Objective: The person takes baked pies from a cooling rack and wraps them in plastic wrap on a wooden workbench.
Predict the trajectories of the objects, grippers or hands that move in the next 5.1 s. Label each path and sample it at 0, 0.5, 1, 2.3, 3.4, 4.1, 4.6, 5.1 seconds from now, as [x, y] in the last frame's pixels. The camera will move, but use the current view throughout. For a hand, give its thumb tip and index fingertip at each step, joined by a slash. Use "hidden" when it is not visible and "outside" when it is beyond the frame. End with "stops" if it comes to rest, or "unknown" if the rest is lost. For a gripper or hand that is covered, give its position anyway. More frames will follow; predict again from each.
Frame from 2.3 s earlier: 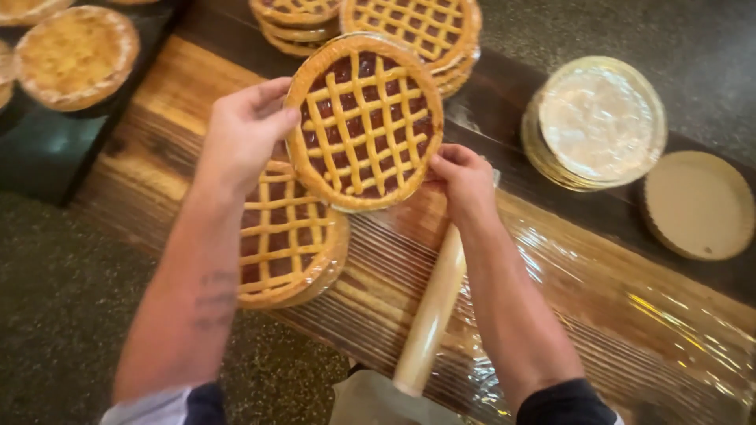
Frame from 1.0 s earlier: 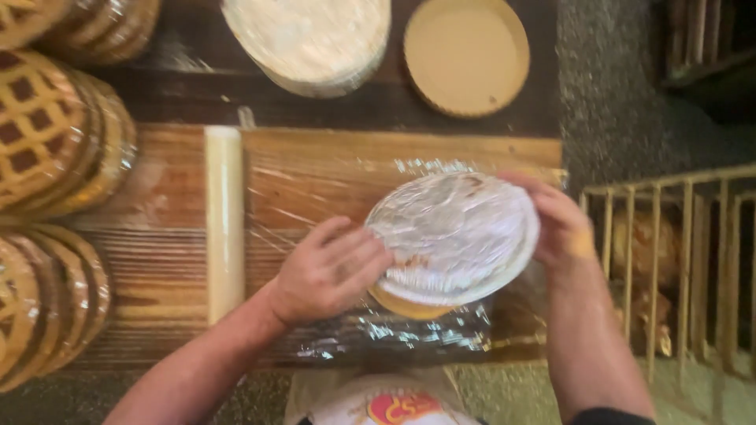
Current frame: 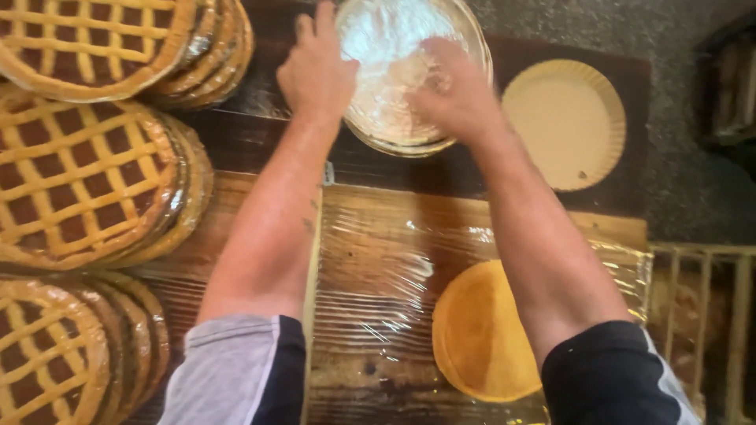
foil pie pan: [408, 65] [403, 89] stops
fluted brown paper tray: [563, 124] [563, 124] [560, 125] [532, 294] [496, 333] [498, 326] stops
roll of plastic wrap: [312, 307] [312, 307] [312, 307] [312, 307] [312, 307] [240, 322] [239, 320] [238, 313]
left hand: [356, 62]/[327, 8] [388, 174]/[353, 106] [381, 266]/[358, 210] [451, 292]/[436, 251] [394, 310]/[384, 272] [270, 310]/[250, 259] [269, 312]/[254, 256] [265, 310]/[251, 252]
right hand: [420, 95]/[433, 57] [502, 153]/[501, 149] [505, 149]/[506, 149] [570, 399]/[562, 364] [553, 343]/[562, 323] [333, 173]/[346, 171] [352, 237]/[357, 230] [338, 220]/[350, 229]

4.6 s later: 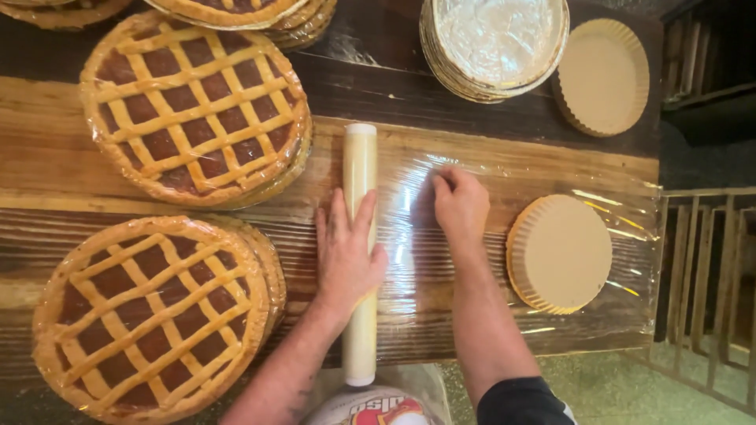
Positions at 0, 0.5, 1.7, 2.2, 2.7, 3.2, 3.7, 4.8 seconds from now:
roll of plastic wrap: [360, 254] [352, 253] [379, 232] [484, 218] stops
sheet of clear plastic wrap: [526, 254] [526, 254] [526, 254] [526, 254] [532, 235] [529, 231] [530, 239] [495, 242]
left hand: [379, 248]/[373, 193] [373, 246]/[366, 191] [356, 256]/[342, 194] [413, 187]/[430, 163] [400, 184]/[419, 147] [440, 273]/[494, 224] [544, 167]/[544, 159] [640, 179]/[641, 164]
right hand: [437, 179]/[438, 173] [418, 165]/[425, 174] [464, 169]/[461, 147] [458, 173]/[462, 145] [508, 319]/[503, 319] [473, 319]/[475, 323] [585, 349]/[598, 349] [670, 324]/[665, 319]

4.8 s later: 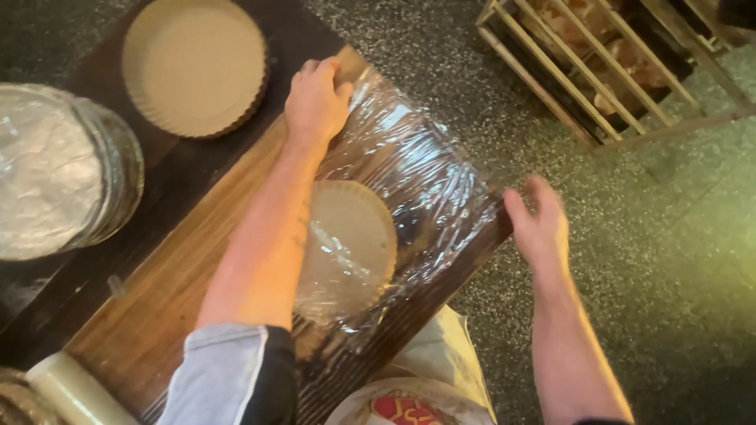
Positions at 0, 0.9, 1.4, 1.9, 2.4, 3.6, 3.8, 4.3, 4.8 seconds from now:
sheet of clear plastic wrap: [390, 201] [336, 246] [337, 248] [327, 260] [321, 257] [332, 264] [328, 260] [335, 253] [331, 254]
left hand: [348, 90]/[337, 74] [258, 199]/[274, 200] [321, 250]/[303, 227] [262, 215]/[264, 209] [204, 237]/[202, 230] [283, 247]/[266, 234] [291, 248]/[268, 216] [378, 290]/[316, 228] [372, 278]/[321, 224]
right hand: [500, 201]/[509, 187] [364, 345]/[354, 333] [302, 179]/[318, 172] [313, 227]/[299, 214] [313, 227]/[298, 215] [281, 237]/[262, 227] [310, 270]/[282, 257] [415, 269]/[421, 275] [366, 261]/[372, 266]

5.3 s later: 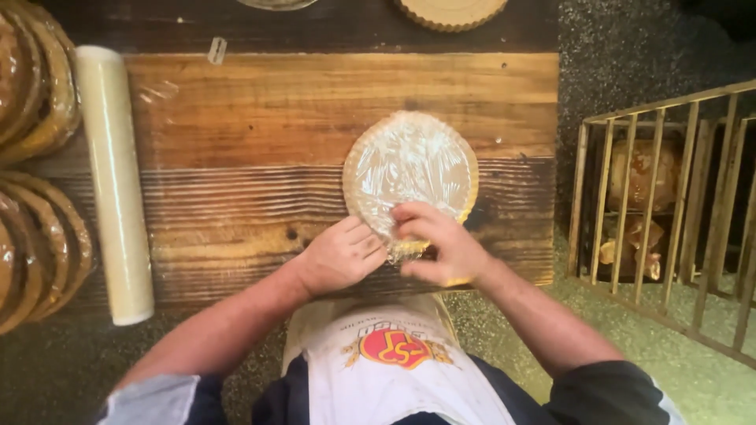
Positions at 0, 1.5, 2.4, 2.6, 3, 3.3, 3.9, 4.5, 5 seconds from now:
lattice-topped jam pie: hidden [231, 186] outside outside outside stops
roll of plastic wrap: [116, 185] [116, 185] [116, 185] [116, 185] [116, 185] [116, 185] [126, 217] [203, 157] [168, 162]
sheet of clear plastic wrap: [409, 187] [199, 205] outside outside outside hidden hidden hidden hidden
left hand: [387, 256]/[384, 251] [111, 225]/[108, 186] outside outside outside outside [159, 306]/[142, 295] [221, 283]/[214, 284] [177, 277]/[175, 259]
right hand: [402, 266]/[395, 235] [245, 146]/[228, 115] [212, 173]/[225, 123] [215, 173]/[222, 124] [215, 165]/[216, 128] [155, 78]/[152, 55] [135, 115]/[107, 67] [266, 79]/[252, 41] [234, 78]/[230, 39]

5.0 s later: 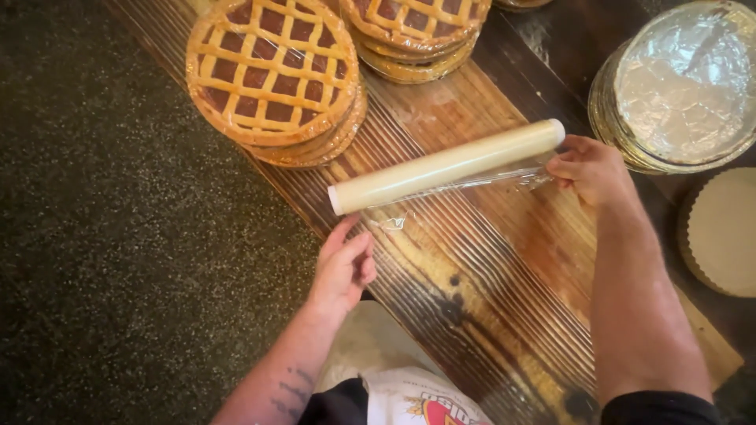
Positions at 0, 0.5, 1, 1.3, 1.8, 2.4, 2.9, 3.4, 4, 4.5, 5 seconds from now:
roll of plastic wrap: [446, 166] [455, 188] [560, 322] [615, 376] [668, 423] [648, 415] [486, 242] [450, 191] [446, 189] [460, 195] [464, 200]
left hand: [367, 236]/[363, 216] [420, 301]/[415, 307] outside outside outside outside/[719, 414] [479, 263]/[470, 219] [435, 223]/[431, 178] [435, 216]/[428, 175] [450, 222]/[441, 179] [457, 227]/[447, 183]
right hand: [549, 170]/[562, 143] [556, 182]/[559, 178] [667, 299]/[665, 301] [715, 347]/[711, 353] outside outside outside outside outside outside/[749, 382] outside/[753, 395]

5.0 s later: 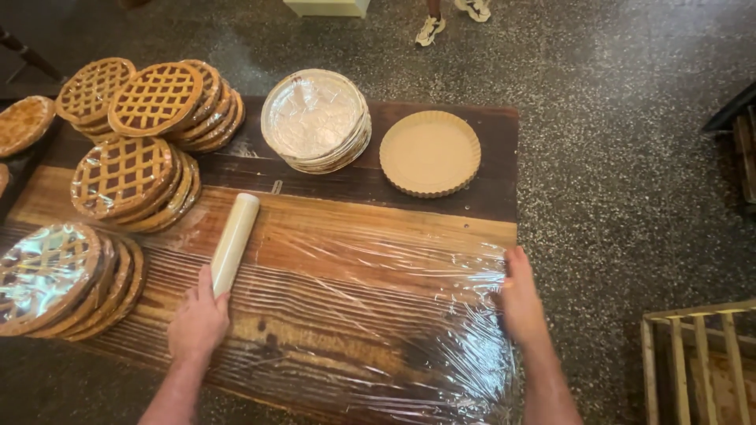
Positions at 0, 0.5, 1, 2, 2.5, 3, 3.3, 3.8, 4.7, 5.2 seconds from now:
lattice-topped jam pie: [156, 98] [156, 98] [156, 98] [164, 90] hidden hidden hidden [357, 300] stops
foil pie pan: hidden hidden hidden [159, 134] [150, 141] [358, 297] [362, 294] [295, 93] [296, 103] [296, 103]
roll of plastic wrap: [226, 269] [227, 265] [212, 289] [214, 266] stops
left hand: [224, 289]/[204, 267] [222, 291]/[207, 266] [208, 318]/[202, 271] [115, 89]/[124, 83] [50, 151]/[63, 132] [304, 313]/[306, 316] [288, 297]/[306, 291] [264, 89]/[254, 80] [281, 98]/[253, 66] [236, 142]/[223, 108]
right hand: [511, 267]/[516, 247] [299, 134]/[328, 66] [182, 138]/[218, 92] [211, 101]/[216, 97] [260, 104]/[262, 107] [412, 296]/[417, 269] [422, 252]/[422, 246] [350, 97]/[362, 85] [383, 158]/[391, 160] [391, 163]/[394, 167]

